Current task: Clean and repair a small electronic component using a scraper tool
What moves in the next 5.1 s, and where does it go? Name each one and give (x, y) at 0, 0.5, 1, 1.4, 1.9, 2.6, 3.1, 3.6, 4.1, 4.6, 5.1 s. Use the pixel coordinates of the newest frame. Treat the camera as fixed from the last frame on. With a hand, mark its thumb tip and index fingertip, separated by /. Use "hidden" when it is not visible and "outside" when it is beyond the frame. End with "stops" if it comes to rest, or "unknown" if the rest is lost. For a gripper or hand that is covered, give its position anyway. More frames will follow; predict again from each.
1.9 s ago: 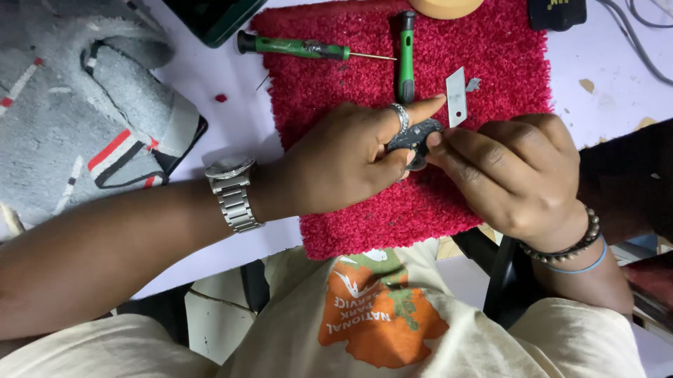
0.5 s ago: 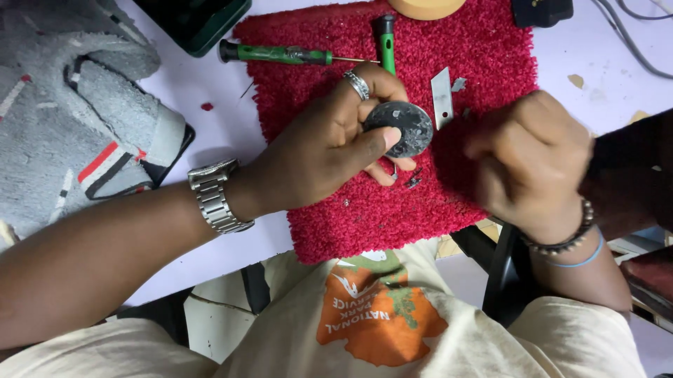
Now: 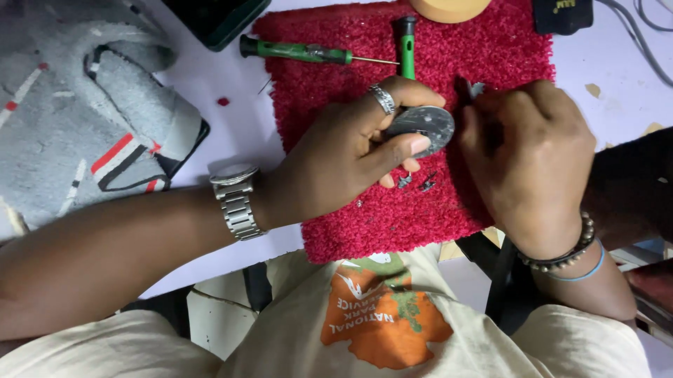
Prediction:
round dark gray disc component: (423, 129) (410, 121) (412, 132) (405, 133) (414, 128) (405, 164) (401, 176) (402, 178) (401, 180) (405, 179) (405, 189)
flat metal scraper blade: (463, 94) (465, 130) (454, 137) (440, 138) (456, 130) (439, 157) (425, 166) (422, 167) (420, 169) (424, 173) (435, 176)
left hand: (412, 144)/(435, 109) (417, 130)/(431, 110) (407, 140)/(419, 128) (407, 128)/(413, 138) (412, 132)/(420, 120) (413, 142)/(414, 129) (416, 152)/(416, 142) (416, 154)/(416, 134) (416, 155)/(416, 141) (420, 161)/(415, 143) (421, 159)/(414, 161)
right hand: (468, 111)/(487, 111) (483, 145)/(471, 134) (471, 148)/(463, 145) (450, 148)/(446, 147) (469, 135)/(456, 153) (454, 169)/(440, 170) (436, 179)/(427, 182) (431, 177)/(424, 187) (428, 179)/(420, 188) (436, 171)/(429, 196) (446, 173)/(438, 192)

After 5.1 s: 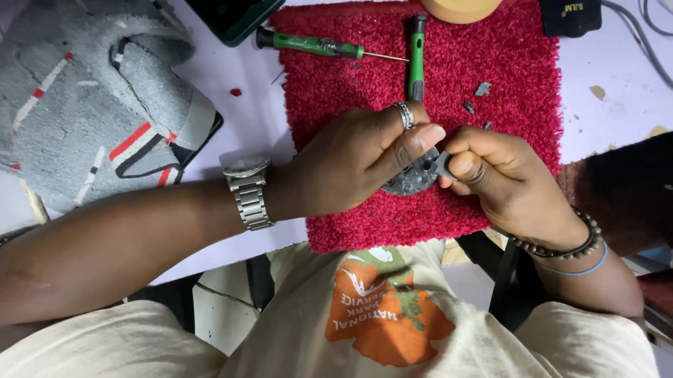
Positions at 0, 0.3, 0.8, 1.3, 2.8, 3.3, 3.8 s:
round dark gray disc component: (413, 173) (406, 158) (413, 161) (411, 166) (419, 165) (391, 117) (415, 86)
flat metal scraper blade: (443, 165) (427, 196) (458, 151) (437, 160) (482, 155) (437, 127) (446, 140)
left hand: (430, 141)/(423, 148) (419, 116)/(405, 139) (425, 133)/(419, 124) (430, 141)/(424, 131) (431, 141)/(424, 133) (387, 115)/(398, 71) (433, 141)/(429, 136)
right hand: (454, 161)/(445, 182) (444, 193)/(430, 196) (470, 161)/(461, 165) (441, 171)/(458, 171) (469, 162)/(499, 171) (449, 141)/(447, 139) (452, 151)/(452, 146)

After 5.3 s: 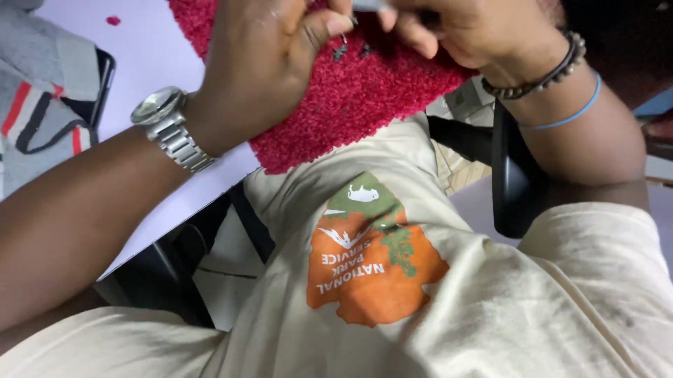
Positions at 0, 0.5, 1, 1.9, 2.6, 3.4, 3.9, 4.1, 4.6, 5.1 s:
flat metal scraper blade: (367, 5) hidden hidden outside outside outside outside outside outside outside
left hand: (345, 11)/(333, 25) (92, 118)/(127, 122) outside outside outside outside (310, 7)/outside outside outside outside
right hand: (394, 1)/(385, 27) (4, 10)/(32, 49) outside outside outside outside/(392, 16) outside/(378, 21) outside/(373, 17) outside/(427, 20) (392, 1)/(383, 3)

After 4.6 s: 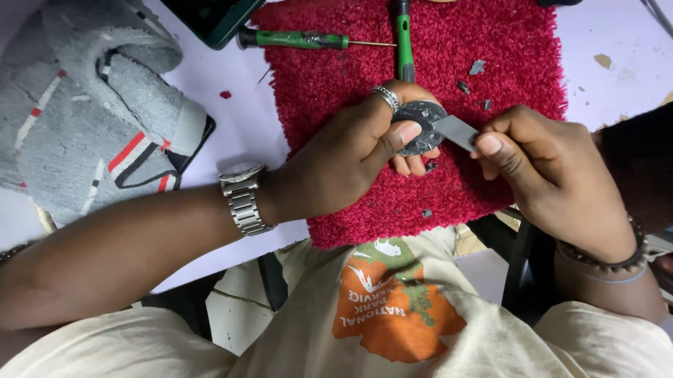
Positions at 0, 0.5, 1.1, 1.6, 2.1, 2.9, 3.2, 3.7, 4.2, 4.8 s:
round dark gray disc component: (421, 126) (418, 132) (417, 131) (418, 130) (406, 118) (409, 123) (411, 129) (412, 131) (408, 108) (402, 112)
flat metal scraper blade: (457, 132) (449, 140) (446, 146) (436, 154) (446, 125) (449, 123) (446, 126) (445, 129) (455, 115) (483, 136)
left hand: (413, 126)/(435, 110) (408, 143)/(426, 124) (407, 143)/(428, 132) (405, 150)/(429, 134) (397, 124)/(410, 114) (401, 134)/(416, 122) (406, 138)/(420, 133) (402, 140)/(422, 131) (424, 134)/(448, 85) (408, 120)/(413, 101)
right hand: (482, 138)/(486, 163) (464, 147)/(456, 144) (457, 151)/(454, 166) (448, 155)/(438, 181) (460, 134)/(458, 146) (462, 132)/(463, 140) (454, 135)/(461, 139) (454, 139)/(464, 149) (465, 117)/(459, 140) (494, 136)/(493, 160)

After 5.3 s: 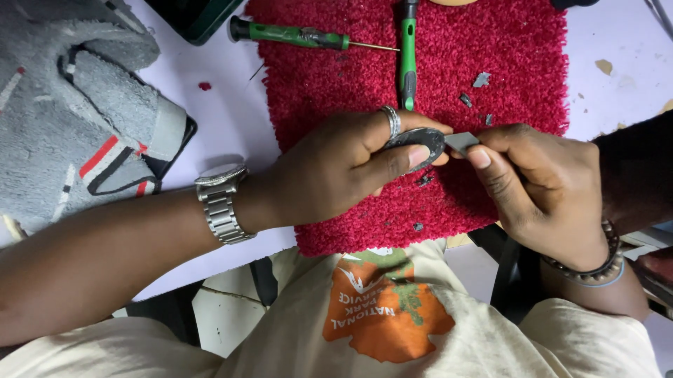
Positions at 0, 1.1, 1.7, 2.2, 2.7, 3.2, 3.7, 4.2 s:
flat metal scraper blade: (463, 144) (442, 147) (450, 141) (443, 145) (441, 146) (437, 153) (437, 154) (461, 142)
left hand: (421, 154)/(444, 131) (414, 165)/(415, 160) (413, 152)/(415, 150) (415, 161)/(408, 157) (417, 164)/(418, 155) (410, 169)/(412, 156) (411, 169)/(409, 160) (416, 160)/(439, 132)
right hand: (478, 151)/(471, 158) (453, 155)/(444, 171) (457, 153)/(458, 163) (447, 160)/(452, 162) (445, 158)/(447, 165) (445, 147)/(445, 177) (444, 148)/(447, 182) (467, 156)/(464, 147)

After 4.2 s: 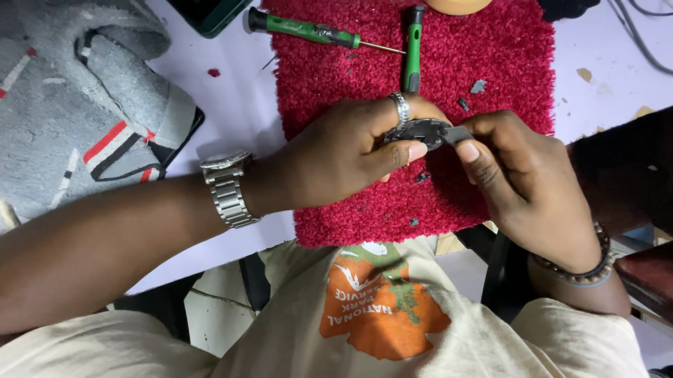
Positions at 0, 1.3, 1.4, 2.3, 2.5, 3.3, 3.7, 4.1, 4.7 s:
round dark gray disc component: (419, 133) (402, 120) (402, 122) (401, 117) (401, 118) (401, 124) (397, 129) (399, 130) (399, 123)
flat metal scraper blade: (457, 135) (435, 132) (434, 132) (428, 135) (427, 133) (432, 130) (430, 132) (429, 133) (431, 125)
left hand: (418, 149)/(439, 123) (402, 125)/(410, 126) (404, 127)/(409, 127) (398, 132)/(405, 118) (398, 133)/(406, 118) (402, 131)/(406, 127) (399, 139)/(397, 141) (404, 140)/(402, 136) (400, 131)/(405, 125)
right hand: (463, 149)/(460, 141) (443, 140)/(442, 155) (443, 140)/(438, 154) (423, 150)/(436, 147) (432, 148)/(438, 151) (439, 138)/(434, 156) (434, 140)/(434, 157) (437, 137)/(431, 159) (436, 134)/(430, 149)

